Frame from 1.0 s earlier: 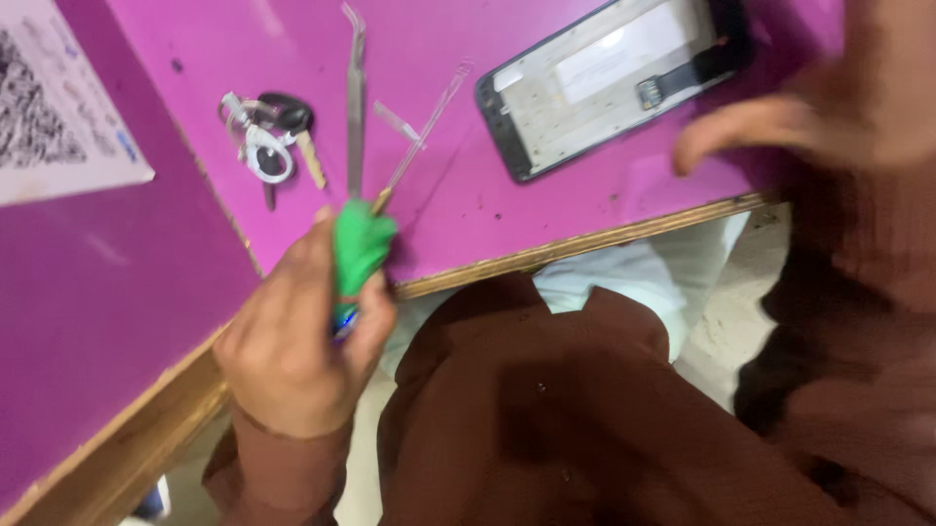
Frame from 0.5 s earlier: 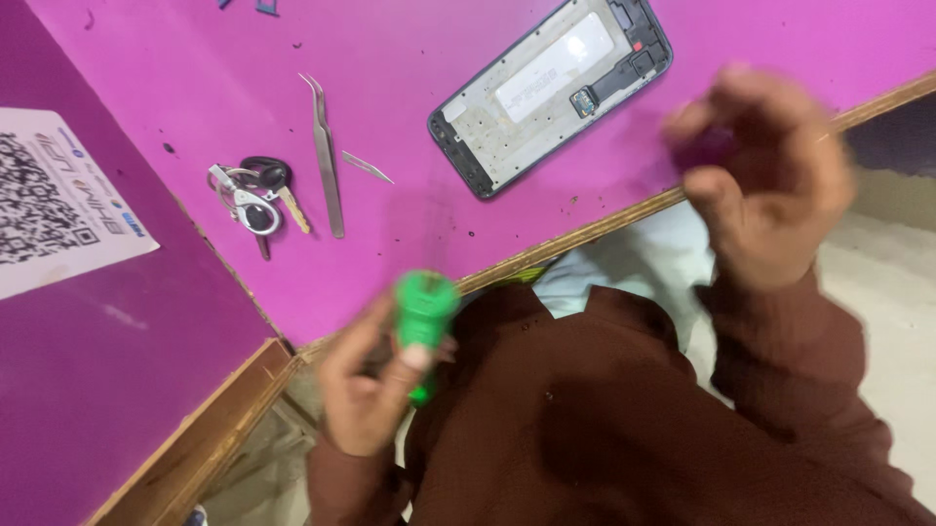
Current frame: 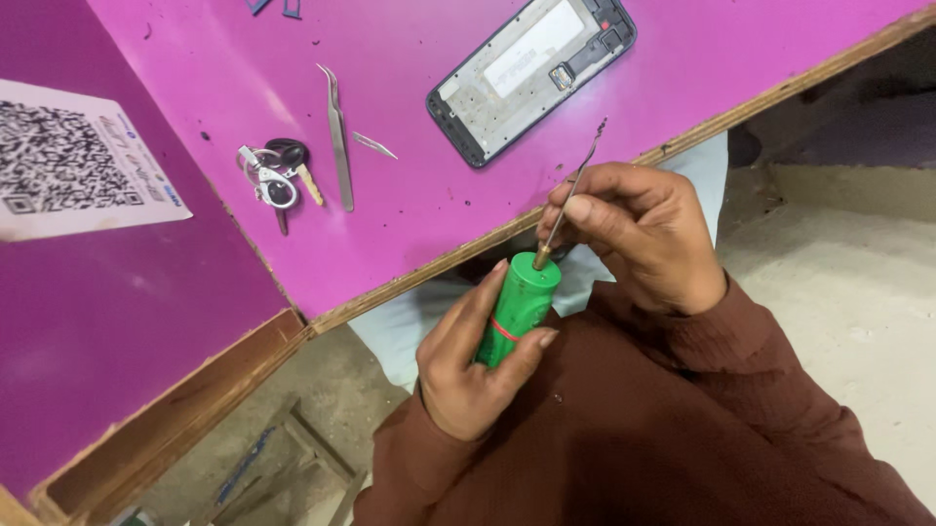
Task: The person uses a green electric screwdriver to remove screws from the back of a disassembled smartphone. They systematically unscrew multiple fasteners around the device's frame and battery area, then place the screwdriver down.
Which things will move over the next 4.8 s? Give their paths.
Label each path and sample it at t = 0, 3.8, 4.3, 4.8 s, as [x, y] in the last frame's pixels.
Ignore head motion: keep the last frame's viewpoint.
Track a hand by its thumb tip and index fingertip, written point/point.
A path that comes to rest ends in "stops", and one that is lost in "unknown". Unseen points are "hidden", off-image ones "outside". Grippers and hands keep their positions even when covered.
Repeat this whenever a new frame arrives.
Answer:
green electric screwdriver: [518, 307] [424, 149] [423, 146] [428, 141]
disassembled smartphone frame: [531, 69] [526, 54] stops
left hand: [546, 327]/[495, 258] [434, 166]/[400, 106] [435, 162]/[400, 105] [437, 155]/[405, 98]
right hand: [580, 204]/[563, 195] [591, 80]/outside [596, 72]/outside [595, 64]/outside

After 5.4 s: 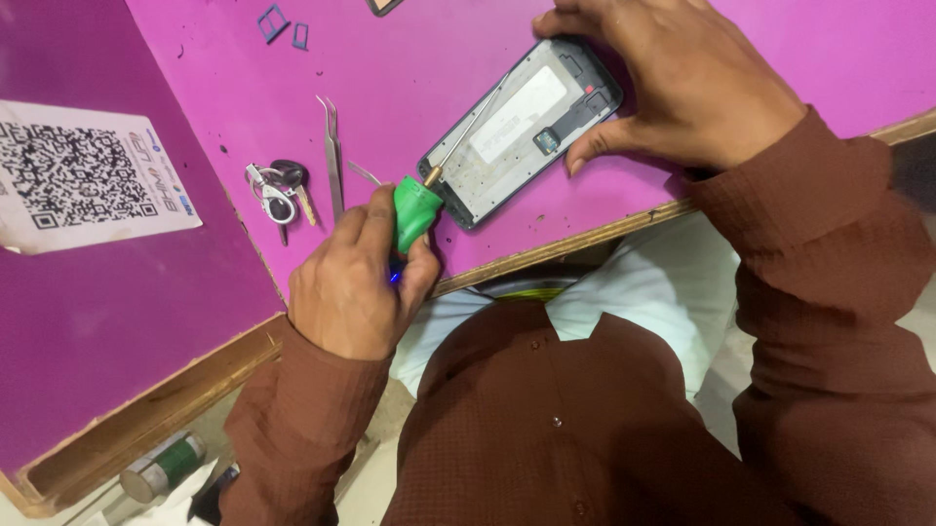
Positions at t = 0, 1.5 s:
right hand: [567, 176]/[556, 22] [575, 170]/[575, 6]

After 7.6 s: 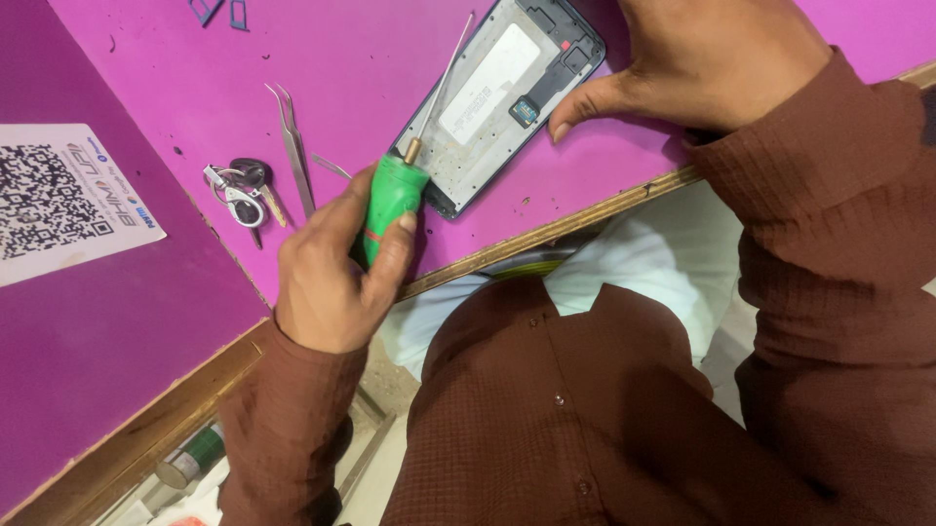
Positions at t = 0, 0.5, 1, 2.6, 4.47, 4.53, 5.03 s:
green electric screwdriver: [389, 209] [389, 220] [390, 220] [388, 214] [419, 256] [434, 267] [471, 353]
left hand: [405, 220]/[375, 162] [402, 235]/[376, 174] [403, 237]/[378, 176] [399, 231]/[375, 170] [431, 279]/[402, 214] [445, 294]/[419, 227] [478, 378]/[474, 292]

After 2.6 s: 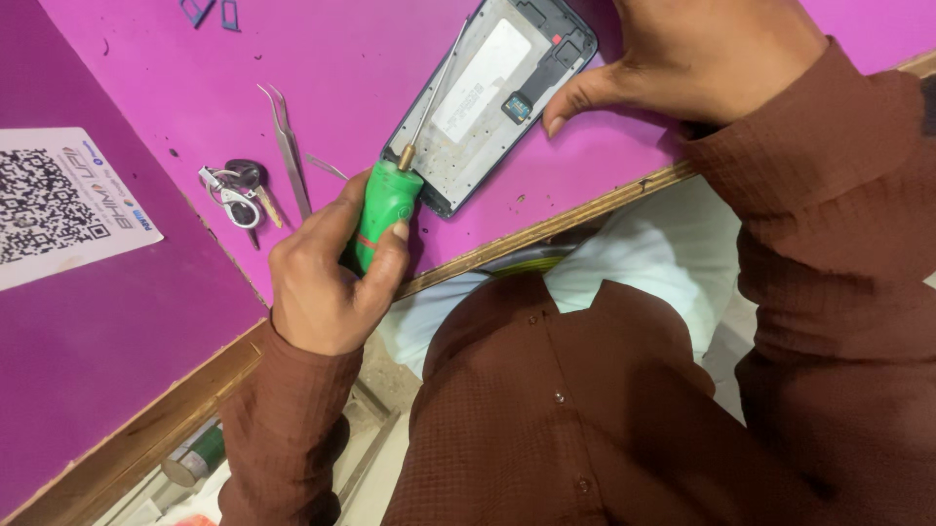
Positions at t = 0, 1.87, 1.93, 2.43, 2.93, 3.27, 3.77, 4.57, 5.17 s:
green electric screwdriver: [383, 212] [415, 253] [431, 264] [469, 350] [415, 426] [422, 430] [411, 410] [423, 393] [362, 371]
disassembled smartphone frame: [490, 95] [483, 95] [483, 95] [483, 95] [483, 95] [483, 95] [483, 95] [442, 124] [468, 161]
left hand: [395, 228]/[369, 167] [428, 277]/[398, 212] [442, 291]/[415, 224] [476, 375]/[472, 288] [420, 435]/[432, 348] [426, 448]/[436, 359] [403, 424]/[419, 361] [410, 403]/[435, 347] [381, 385]/[355, 327]

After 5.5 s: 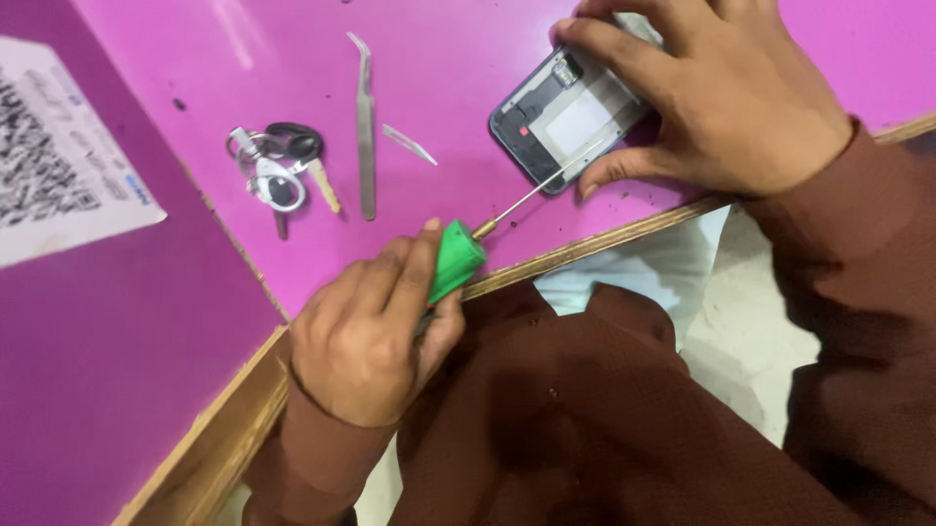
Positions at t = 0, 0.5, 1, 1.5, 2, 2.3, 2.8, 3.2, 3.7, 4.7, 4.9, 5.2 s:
green electric screwdriver: [449, 264] [444, 255] [446, 254] [446, 251] [447, 251] [447, 252] [448, 250] [452, 249] stops
disassembled smartphone frame: [585, 99] [602, 85] [605, 91] [607, 96] [609, 97] [608, 97] [605, 100] [605, 103] [600, 109] stops
left hand: [444, 286]/[426, 223] [438, 277]/[427, 214] [438, 271]/[428, 213] [435, 270]/[428, 212] [436, 279]/[428, 214] [434, 280]/[428, 212] [438, 274]/[431, 207] [439, 274]/[436, 206] [442, 266]/[439, 206] stops
right hand: [586, 201]/[569, 37] [587, 191]/[620, 61] [592, 188]/[604, 102] [596, 193]/[620, 101] [592, 197]/[620, 98] [595, 202]/[621, 97] [590, 201]/[626, 96] [593, 202]/[626, 99] [587, 201]/[624, 103] [595, 212]/[675, 50] stops

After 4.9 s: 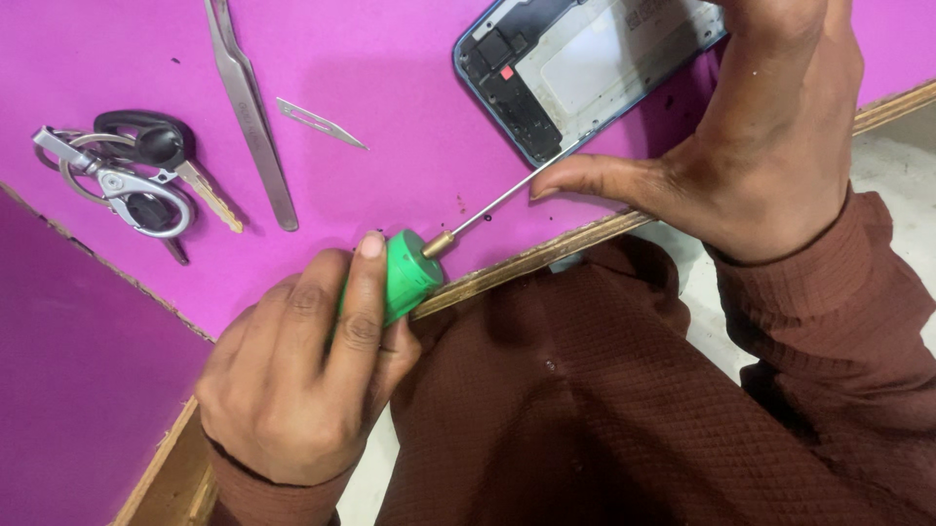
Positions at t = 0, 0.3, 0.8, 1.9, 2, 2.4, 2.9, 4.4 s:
left hand: [390, 299]/[372, 230] [389, 297]/[373, 229] [394, 297]/[377, 229] [401, 293]/[379, 227] [404, 292]/[380, 226] [409, 289]/[379, 226] [398, 292]/[383, 226] [411, 288]/[383, 224]
right hand: [583, 197]/outside [584, 198]/outside [586, 198]/outside [592, 205]/outside [588, 206]/outside [585, 205]/outside [574, 220]/outside [579, 207]/outside

